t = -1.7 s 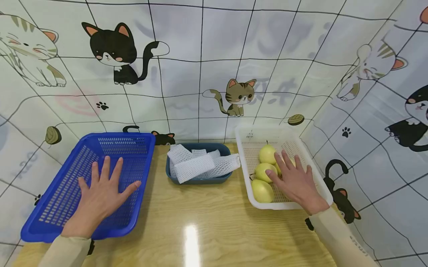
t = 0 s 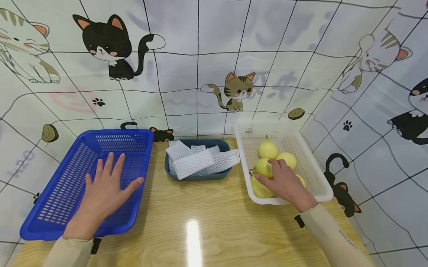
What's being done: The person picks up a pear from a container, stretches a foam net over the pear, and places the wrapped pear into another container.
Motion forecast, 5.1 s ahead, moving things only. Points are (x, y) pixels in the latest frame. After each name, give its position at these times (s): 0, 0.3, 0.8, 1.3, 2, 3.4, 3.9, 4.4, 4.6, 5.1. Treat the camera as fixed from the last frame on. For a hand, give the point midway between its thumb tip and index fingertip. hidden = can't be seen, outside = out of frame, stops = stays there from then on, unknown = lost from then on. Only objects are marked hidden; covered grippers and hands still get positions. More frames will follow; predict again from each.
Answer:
yellow pear: (261, 188) (261, 188) (261, 186) (264, 183) (263, 169) (205, 207) (201, 213) stops
left hand: (134, 166) (142, 165) (167, 172) (175, 178) (177, 179) (201, 202) (202, 212) (195, 209) (181, 190) (181, 172)
right hand: (266, 169) (263, 178) (263, 185) (266, 183) (262, 167) (208, 208) (204, 213) (205, 213) (212, 208) (217, 204)

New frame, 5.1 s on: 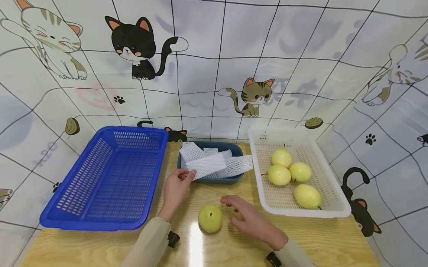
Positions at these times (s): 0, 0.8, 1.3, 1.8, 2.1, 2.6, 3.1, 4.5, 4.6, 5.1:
white foam net sleeve: (206, 165) (197, 156) (205, 158) (212, 162) (215, 166) (217, 169) (214, 171) (212, 200) (213, 203) (212, 215)
left hand: (194, 173) (188, 170) (198, 172) (205, 171) (210, 174) (211, 177) (207, 172) (204, 192) (204, 196) (204, 209)
right hand: (228, 208) (229, 204) (230, 180) (224, 167) (220, 169) (215, 171) (220, 171) (222, 192) (223, 195) (224, 207)

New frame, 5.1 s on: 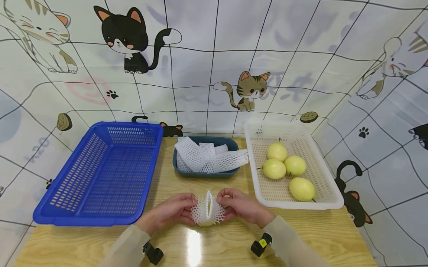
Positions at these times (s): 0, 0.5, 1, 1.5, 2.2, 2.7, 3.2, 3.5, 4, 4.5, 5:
yellow pear: (207, 212) (209, 201) (208, 196) (208, 197) (208, 197) (207, 197) (207, 196) stops
white foam net sleeve: (208, 209) (209, 198) (208, 192) stops
left hand: (200, 204) (201, 194) (202, 187) (198, 185) (198, 186) (197, 187) (195, 187) (195, 188) (196, 190) stops
right hand: (220, 201) (221, 193) (220, 186) (220, 185) (219, 186) (219, 188) (220, 185) (220, 188) stops

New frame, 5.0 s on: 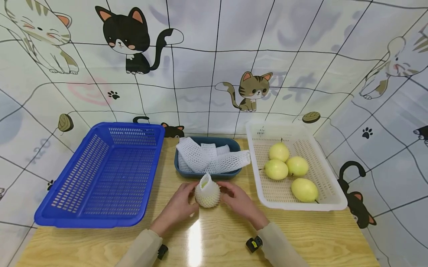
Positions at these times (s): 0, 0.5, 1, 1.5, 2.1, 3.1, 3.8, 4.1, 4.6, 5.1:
left hand: (200, 193) (208, 191) (208, 191) (208, 193) (207, 192) (209, 188) (209, 188) (211, 190) (204, 186) (203, 184)
right hand: (221, 189) (216, 192) (216, 192) (215, 193) (222, 185) (217, 188) (216, 181) (214, 185) (212, 188) (211, 189)

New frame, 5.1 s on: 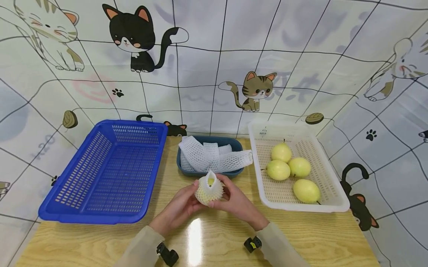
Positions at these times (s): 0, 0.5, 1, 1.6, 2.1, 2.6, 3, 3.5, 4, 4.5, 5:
right hand: (213, 188) (220, 184) (223, 186) (220, 184) (212, 188) (213, 187) (214, 185) (213, 186) (211, 187) (208, 190) (215, 184)

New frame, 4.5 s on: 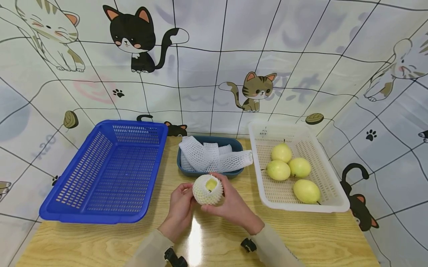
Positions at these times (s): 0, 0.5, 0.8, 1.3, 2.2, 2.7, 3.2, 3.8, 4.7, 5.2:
yellow pear: (207, 190) (213, 185) (208, 185) (198, 182) (198, 178) stops
white foam net sleeve: (207, 189) (213, 183) (206, 183) (196, 182) (196, 178) (199, 179) stops
left hand: (198, 185) (198, 182) (206, 178) (190, 171) (191, 170) (193, 171) (196, 174) (199, 174) (196, 169) (198, 170)
right hand: (208, 190) (215, 184) (208, 187) (209, 185) (216, 179) (215, 179) (220, 180) (217, 174) (212, 182) (216, 181)

